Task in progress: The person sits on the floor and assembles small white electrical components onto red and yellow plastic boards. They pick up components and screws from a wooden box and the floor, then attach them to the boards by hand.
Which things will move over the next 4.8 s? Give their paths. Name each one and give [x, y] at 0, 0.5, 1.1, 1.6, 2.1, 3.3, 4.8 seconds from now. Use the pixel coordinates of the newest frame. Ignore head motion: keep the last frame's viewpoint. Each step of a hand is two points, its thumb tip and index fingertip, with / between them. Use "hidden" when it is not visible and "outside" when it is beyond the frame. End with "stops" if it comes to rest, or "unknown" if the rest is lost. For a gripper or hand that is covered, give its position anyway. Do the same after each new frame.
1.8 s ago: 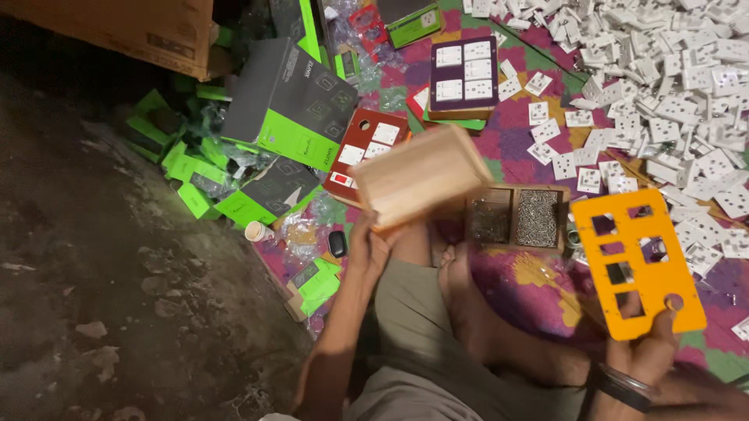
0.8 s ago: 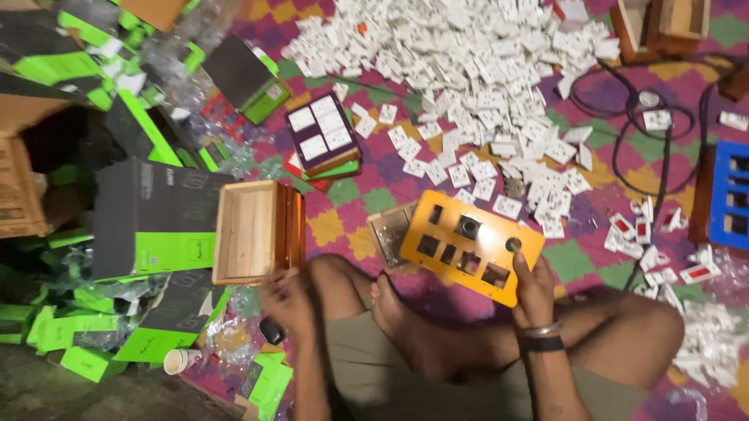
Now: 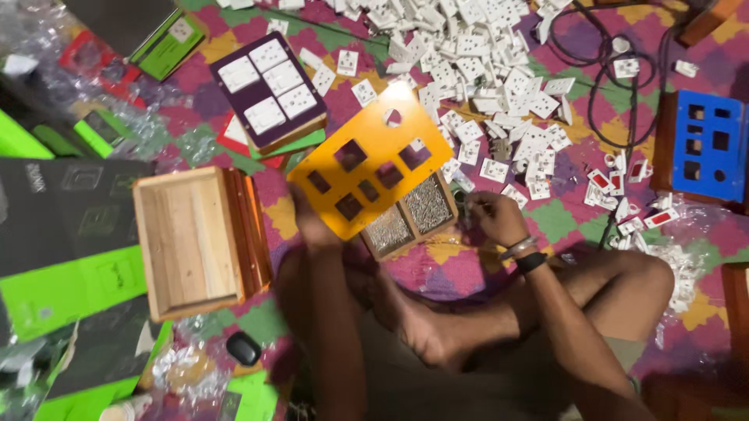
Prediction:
yellow plastic board with cutouts: [370, 160] [339, 151] [316, 146] [350, 154] [434, 167] [450, 177] [407, 167]
white indicator module with red lens: [600, 181] [600, 181] [600, 181] [591, 182] [579, 184] [419, 193] [366, 188]
left hand: [292, 184]/[318, 158] [258, 194]/[286, 164] [250, 199]/[272, 159] [285, 187]/[311, 154] [371, 181]/[404, 162] [400, 193]/[420, 166] [360, 188]/[371, 170]
right hand: [477, 197]/[474, 191] [455, 176]/[453, 165] [467, 192]/[468, 174] [589, 180]/[596, 172] [570, 193]/[587, 183] [421, 206]/[430, 194] [440, 216]/[440, 209]

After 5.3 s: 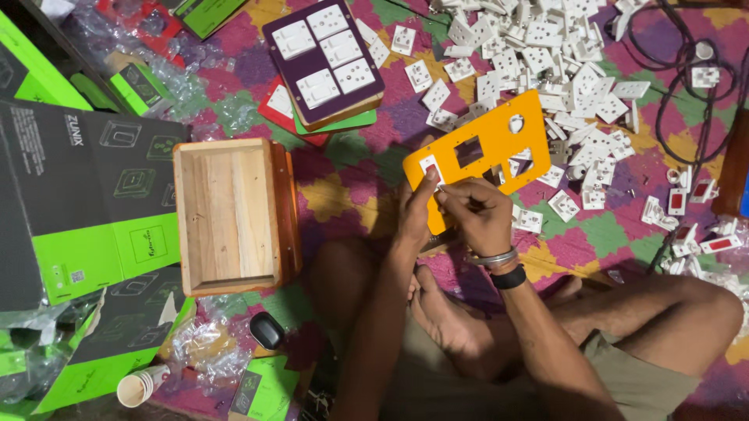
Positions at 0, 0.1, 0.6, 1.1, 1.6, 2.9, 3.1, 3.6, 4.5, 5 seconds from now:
yellow plastic board with cutouts: [477, 156] [475, 153] [479, 162] [456, 161] [452, 161] [458, 161] [452, 161] [459, 162] [462, 169] [462, 171]
white indicator module with red lens: [432, 171] [431, 168] [439, 171] [421, 165] [416, 168] [421, 165] [413, 167] [424, 167] [429, 172] [430, 176]
left hand: [431, 168]/[429, 141] [431, 169]/[430, 141] [438, 172]/[436, 143] [421, 162]/[418, 144] [416, 162]/[412, 144] [420, 164]/[413, 146] [416, 164]/[411, 147] [425, 165]/[417, 144] [431, 172]/[424, 148] [431, 172]/[423, 148]
right hand: [445, 195]/[446, 189] [442, 194]/[442, 191] [452, 201]/[451, 197] [497, 231]/[492, 228] [497, 237]/[497, 235] [508, 230]/[513, 231] [526, 230]/[529, 233] [499, 241]/[497, 243] [518, 234]/[524, 239] [514, 240]/[516, 241]

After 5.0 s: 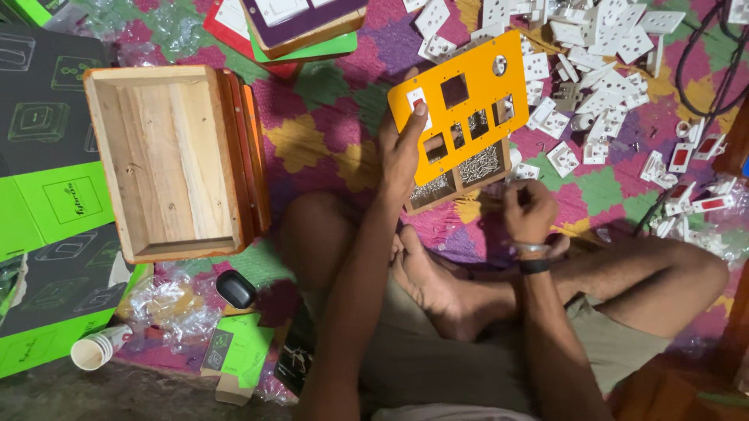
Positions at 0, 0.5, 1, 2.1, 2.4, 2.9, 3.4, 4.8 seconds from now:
yellow plastic board with cutouts: [459, 104] [457, 103] [454, 110] [488, 108] [488, 112] [475, 98] [466, 95] [489, 122]
white indicator module with red lens: [419, 109] [418, 106] [417, 108] [427, 114] [431, 116] [424, 108] [422, 106] [442, 118]
left hand: [421, 104]/[412, 72] [421, 107]/[418, 83] [419, 107]/[414, 81] [427, 113]/[438, 85] [428, 119]/[442, 92] [420, 115]/[425, 84] [417, 113]/[431, 106] [440, 115]/[451, 79]
right hand: [507, 185]/[508, 185] [516, 175]/[515, 184] [475, 195]/[473, 197] [436, 147]/[440, 138] [435, 147]/[438, 143] [429, 141]/[428, 137] [431, 130]/[443, 137] [489, 136]/[483, 123]

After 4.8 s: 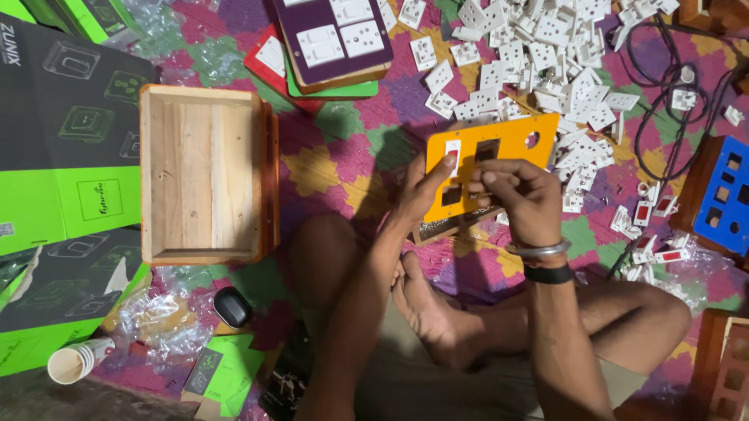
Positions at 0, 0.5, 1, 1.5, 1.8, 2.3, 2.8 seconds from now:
yellow plastic board with cutouts: [490, 164] [498, 171] [477, 143] [549, 147] [572, 141] [449, 69] [448, 65]
white indicator module with red lens: [452, 158] [452, 156] [433, 150] [486, 146] [498, 162] [426, 122] [428, 122]
left hand: [452, 155]/[459, 129] [452, 166]/[463, 136] [419, 143]/[436, 125] [457, 175]/[464, 136] [477, 189]/[497, 162] [423, 146]/[412, 119] [426, 142]/[410, 110]
right hand: [492, 175]/[487, 164] [463, 154]/[465, 151] [486, 178]/[489, 181] [569, 174]/[570, 158] [611, 134]/[605, 123] [459, 199]/[455, 195] [421, 211]/[423, 205]

